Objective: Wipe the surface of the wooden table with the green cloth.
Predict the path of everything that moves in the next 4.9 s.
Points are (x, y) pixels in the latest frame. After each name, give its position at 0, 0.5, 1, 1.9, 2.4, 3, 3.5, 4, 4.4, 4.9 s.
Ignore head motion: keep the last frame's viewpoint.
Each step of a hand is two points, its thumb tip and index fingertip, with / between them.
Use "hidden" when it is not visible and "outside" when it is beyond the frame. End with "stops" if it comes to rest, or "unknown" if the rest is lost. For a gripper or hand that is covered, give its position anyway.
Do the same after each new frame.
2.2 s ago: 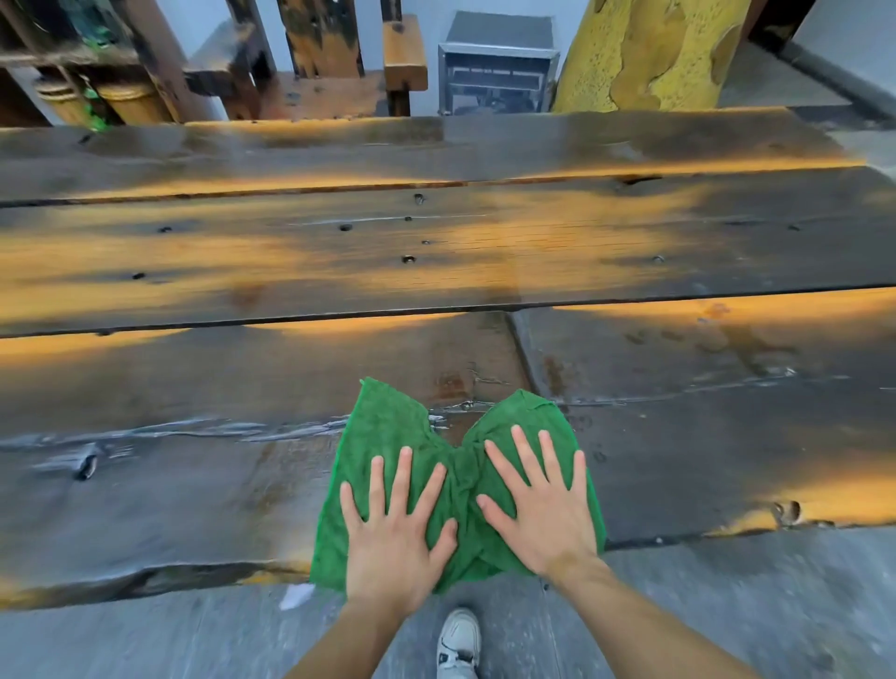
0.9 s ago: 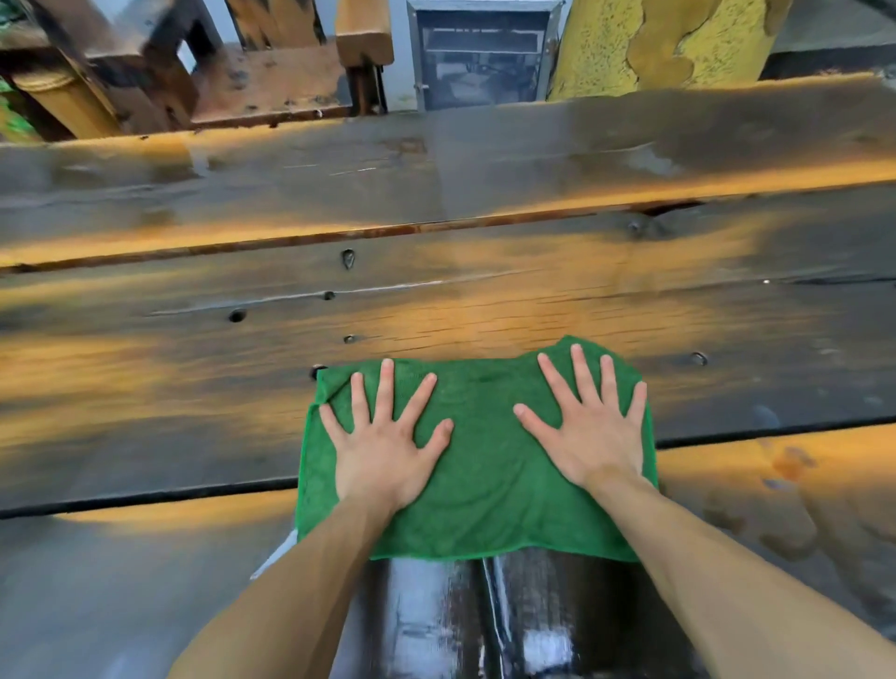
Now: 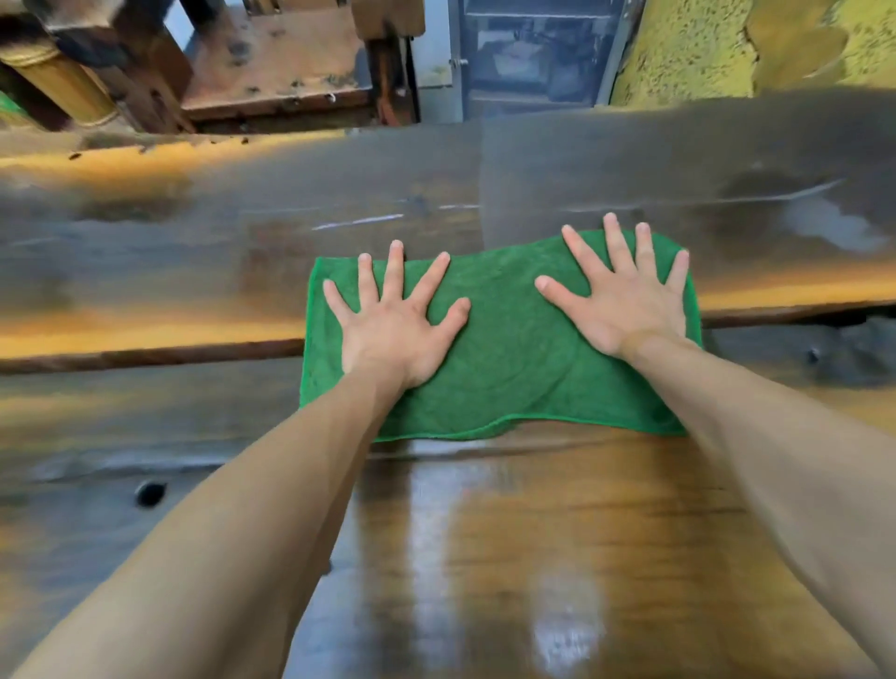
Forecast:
green cloth: (501, 339) (499, 180) (497, 154) (537, 390) outside outside outside outside outside outside
left hand: (462, 300)/(440, 252) (466, 145)/(449, 118) (463, 133)/(446, 110) (515, 399)/(479, 330) outside/(508, 640) outside outside outside outside outside/(832, 673)
right hand: (541, 279)/(569, 229) (527, 138)/(553, 104) (531, 131)/(556, 99) (579, 386)/(606, 316) outside/(696, 619) outside outside outside outside outside

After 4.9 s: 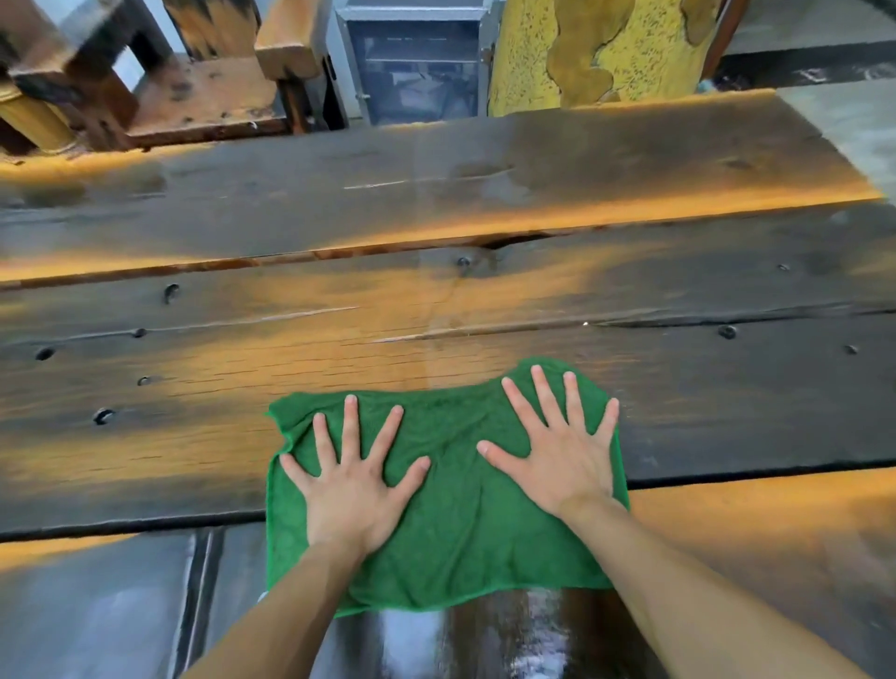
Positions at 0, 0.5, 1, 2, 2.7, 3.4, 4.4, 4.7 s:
green cloth: (451, 493) (449, 358) (452, 267) (470, 150) (486, 193) (502, 303) (561, 630) outside
left hand: (424, 455)/(395, 402) (425, 329)/(404, 291) (436, 225)/(423, 196) (448, 122)/(431, 117) (488, 178)/(489, 156) (496, 318)/(478, 281) outside/(515, 601) outside
right hand: (483, 437)/(511, 372) (477, 315)/(501, 270) (477, 227)/(504, 193) (485, 116)/(508, 100) (496, 171)/(501, 148) (536, 303)/(556, 263) (620, 655)/(640, 562) outside

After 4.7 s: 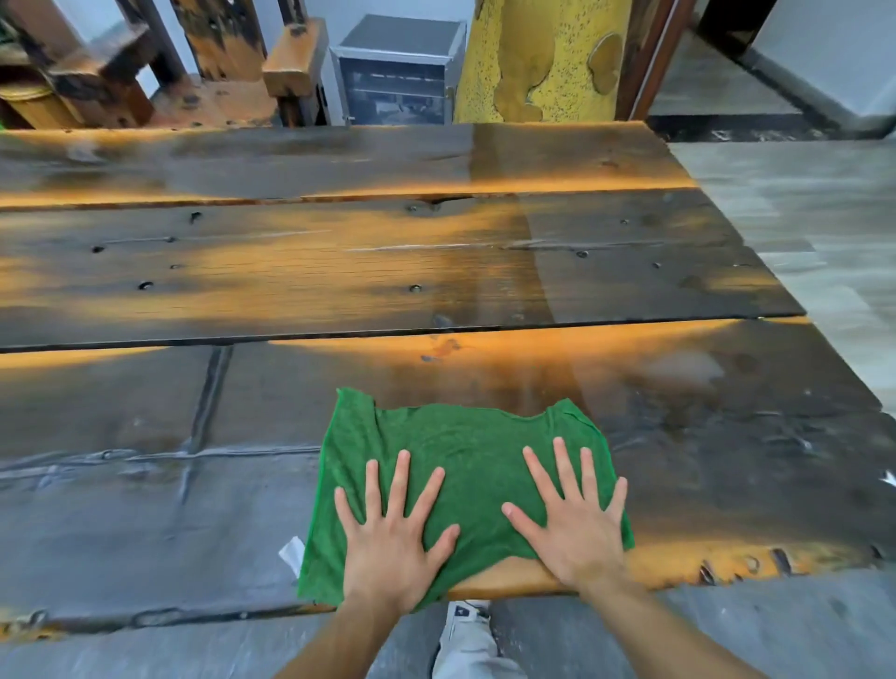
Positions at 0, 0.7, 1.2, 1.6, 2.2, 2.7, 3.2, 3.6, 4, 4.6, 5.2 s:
green cloth: (469, 490) (513, 540) (527, 433) (532, 336) (522, 234) (507, 188) (502, 151) (504, 147) (525, 177) (561, 281) (599, 422)
left hand: (452, 526)/(433, 477) (495, 560)/(481, 521) (514, 438)/(497, 406) (521, 329)/(506, 311) (510, 212)/(498, 193) (499, 158)/(489, 144) (495, 126)/(485, 118) (495, 129)/(488, 114) (515, 172)/(506, 157) (556, 287)/(533, 266) (586, 447)/(553, 412)
right hand: (508, 504)/(531, 446) (566, 539)/(588, 481) (566, 404)/(591, 365) (563, 300)/(580, 272) (542, 203)/(556, 182) (528, 154)/(541, 139) (520, 124)/(531, 113) (524, 126)/(533, 115) (545, 169)/(552, 154) (588, 282)/(596, 253) (637, 423)/(643, 374)

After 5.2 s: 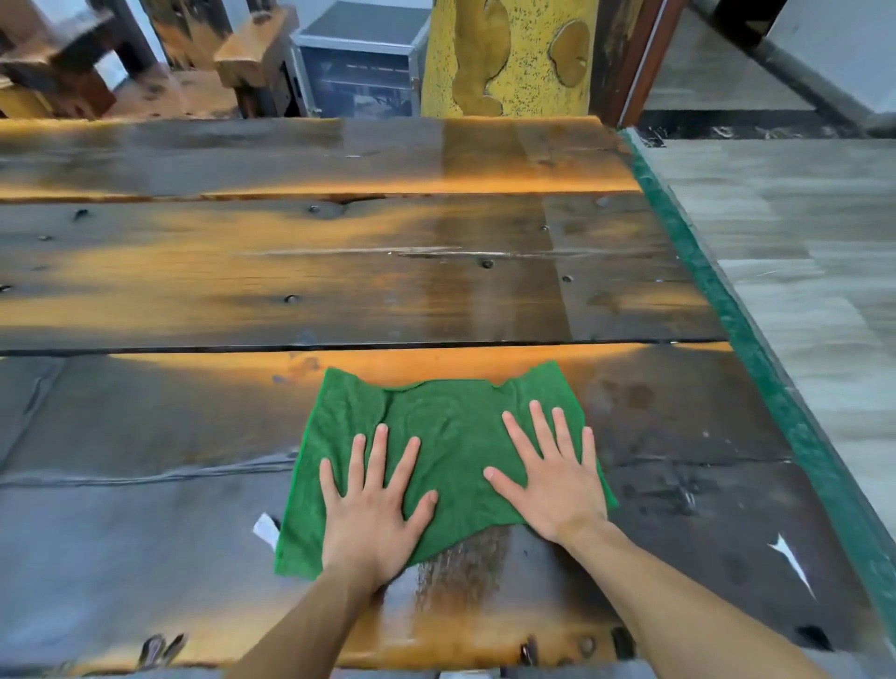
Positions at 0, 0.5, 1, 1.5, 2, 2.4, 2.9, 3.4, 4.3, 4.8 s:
green cloth: (451, 462) (491, 585) (554, 591) (578, 471) (584, 322) (565, 251) (541, 186) (536, 138) (554, 180) (583, 273)
left hand: (429, 492)/(410, 446) (469, 649)/(445, 576) (538, 616)/(514, 550) (566, 459)/(544, 418) (574, 296)/(559, 269) (553, 221)/(541, 197) (531, 153)/(523, 134) (526, 114)/(515, 109) (543, 182)/(528, 164) (579, 282)/(553, 254)
right hand: (489, 466)/(510, 409) (547, 616)/(569, 546) (627, 589)/(664, 523) (634, 427)/(665, 383) (615, 287)/(637, 257) (592, 210)/(611, 188) (566, 143)/(582, 126) (554, 111)/(569, 100) (578, 177)/(584, 161) (612, 274)/(621, 243)

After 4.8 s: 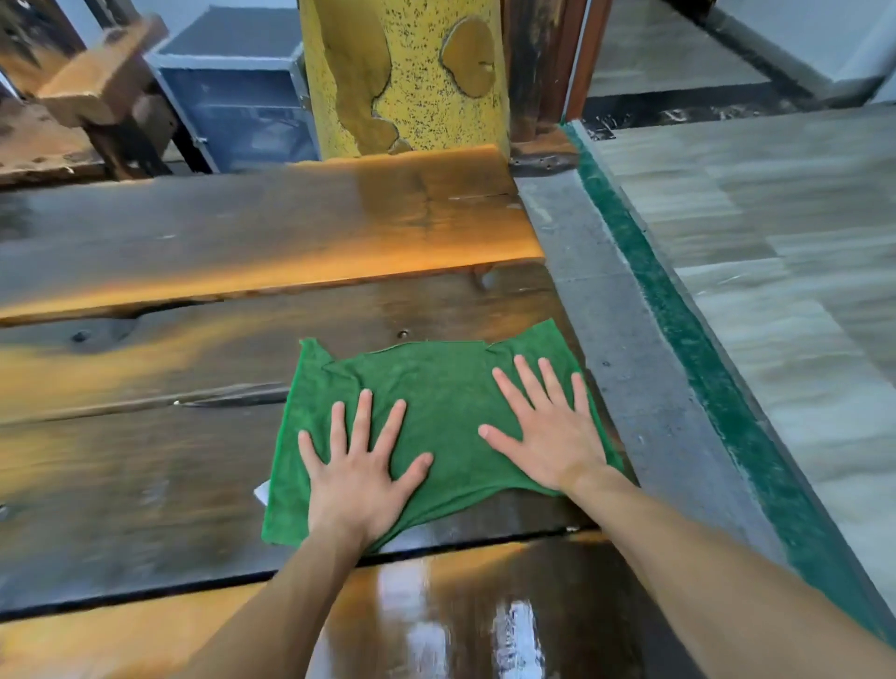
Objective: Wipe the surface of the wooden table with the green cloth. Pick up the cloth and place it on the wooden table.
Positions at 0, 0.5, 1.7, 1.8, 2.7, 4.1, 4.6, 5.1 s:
green cloth: (441, 427) outside outside outside outside hidden hidden hidden
left hand: (426, 455)/(398, 399) outside/(427, 678) outside outside unknown
right hand: (483, 425)/(500, 366) outside/(574, 622) outside outside outside unknown

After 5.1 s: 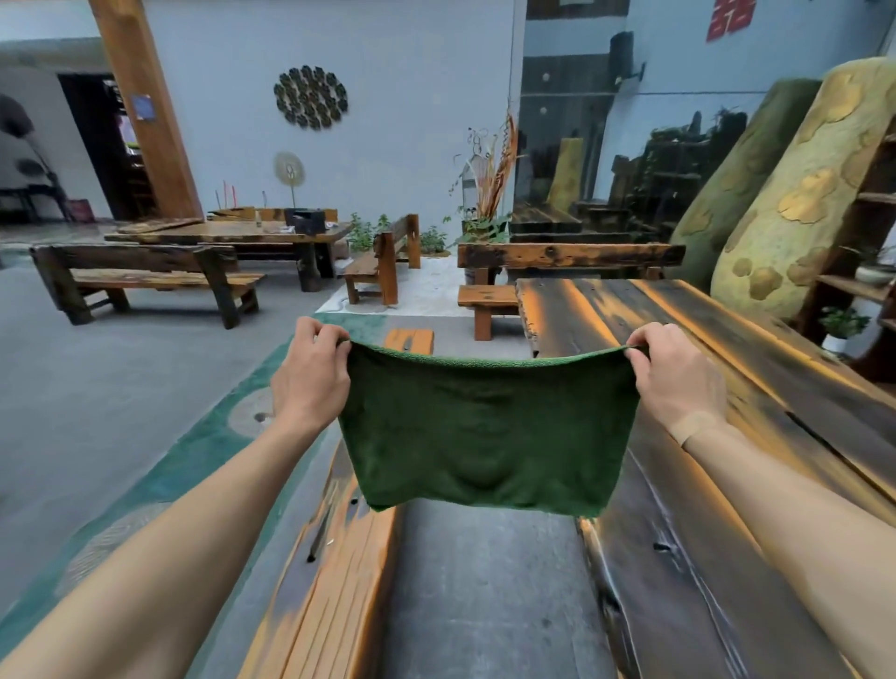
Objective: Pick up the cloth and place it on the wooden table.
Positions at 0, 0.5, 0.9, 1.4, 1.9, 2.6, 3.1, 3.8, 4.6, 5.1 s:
green cloth: (486, 431) (473, 332) (488, 289) (484, 264) (476, 240) (480, 224) (486, 220) (533, 221) (536, 230) (537, 237)
left hand: (342, 336)/(340, 340) (382, 272)/(380, 275) (413, 243)/(412, 246) (427, 225)/(426, 228) (432, 213)/(432, 216) (443, 205)/(442, 207) (458, 200)/(458, 203) (516, 205)/(518, 206) (540, 215)/(542, 216) (541, 225)/(543, 226)
right hand: (629, 344)/(633, 346) (578, 279)/(581, 284) (565, 245)/(567, 246) (544, 229)/(546, 231) (526, 216)/(527, 218) (519, 206)/(520, 207) (524, 202)/(525, 204) (566, 207)/(567, 209) (555, 221)/(557, 223) (552, 233)/(553, 235)

